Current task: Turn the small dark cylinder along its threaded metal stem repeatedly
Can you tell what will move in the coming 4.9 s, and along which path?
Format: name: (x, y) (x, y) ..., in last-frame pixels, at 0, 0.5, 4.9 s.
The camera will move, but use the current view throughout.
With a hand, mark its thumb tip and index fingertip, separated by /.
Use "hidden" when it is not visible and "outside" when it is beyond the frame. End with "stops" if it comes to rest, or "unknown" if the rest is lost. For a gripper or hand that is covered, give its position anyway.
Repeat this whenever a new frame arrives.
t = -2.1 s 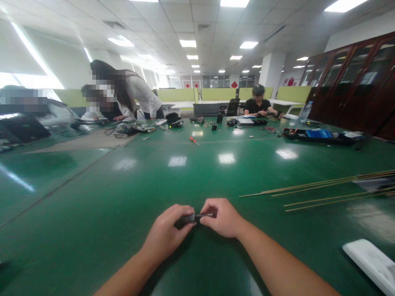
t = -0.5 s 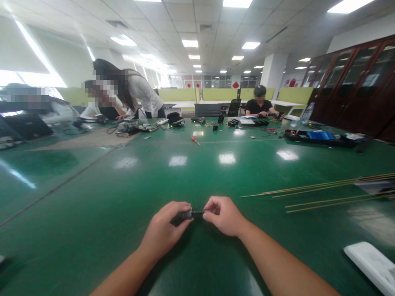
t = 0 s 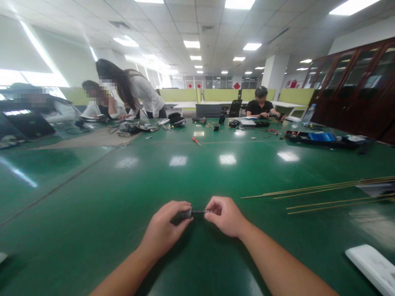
right hand: (206, 216)/(207, 215) (207, 215)/(208, 213) (203, 233)/(194, 224)

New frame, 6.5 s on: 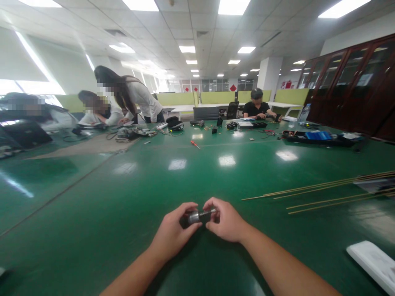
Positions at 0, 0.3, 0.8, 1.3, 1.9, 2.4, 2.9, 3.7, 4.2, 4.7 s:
left hand: (197, 223)/(197, 209) (199, 225)/(199, 216) (200, 226)/(200, 218) (201, 227)/(201, 219) (200, 227)/(200, 218) (201, 226)/(200, 217) (199, 225)/(199, 215) (198, 223)/(197, 213) stops
right hand: (210, 226)/(204, 212) (209, 225)/(205, 214) (208, 226)/(205, 219) (207, 226)/(206, 222) (206, 226)/(207, 222) (206, 225)/(207, 221) (207, 222)/(208, 220) (207, 220)/(208, 217) (208, 219)/(210, 216) (210, 217)/(211, 214)

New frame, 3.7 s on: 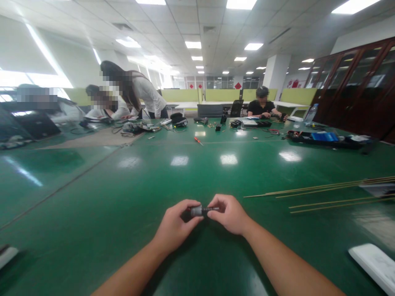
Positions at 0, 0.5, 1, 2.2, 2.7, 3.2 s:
right hand: (209, 215)/(210, 212) (210, 214)/(211, 211) (211, 212)/(212, 209) (213, 209)/(215, 206) stops

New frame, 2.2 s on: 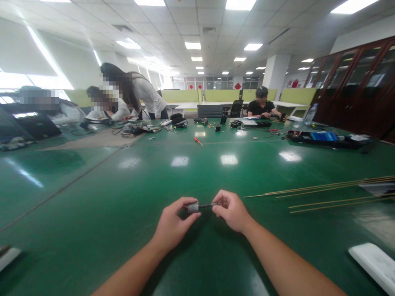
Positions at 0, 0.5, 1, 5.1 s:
right hand: (213, 209)/(215, 206) (214, 208)/(216, 206) (216, 208)/(217, 205) (207, 224)/(202, 215)

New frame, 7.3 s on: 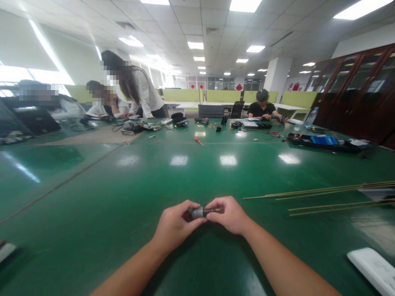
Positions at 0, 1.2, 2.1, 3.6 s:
small dark cylinder with threaded metal stem: (201, 212) (200, 212) (198, 210) (195, 206)
left hand: (202, 220)/(198, 210) (201, 218)/(197, 208) (199, 217)/(195, 206) (195, 213)/(192, 202)
right hand: (207, 217)/(205, 212) (208, 217)/(207, 211) (209, 215)/(210, 209) (212, 210)/(214, 206)

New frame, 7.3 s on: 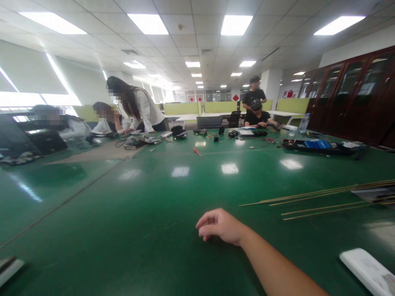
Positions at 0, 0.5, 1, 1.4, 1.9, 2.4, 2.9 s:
small dark cylinder with threaded metal stem: hidden hidden (146, 219) (196, 220) (197, 222) (197, 219) (197, 217)
right hand: (198, 235)/(198, 230) (198, 235)/(198, 230) (201, 229)/(200, 223) (204, 231)/(201, 207) (201, 230)/(201, 220) (201, 224)/(201, 219) (201, 222)/(200, 218)

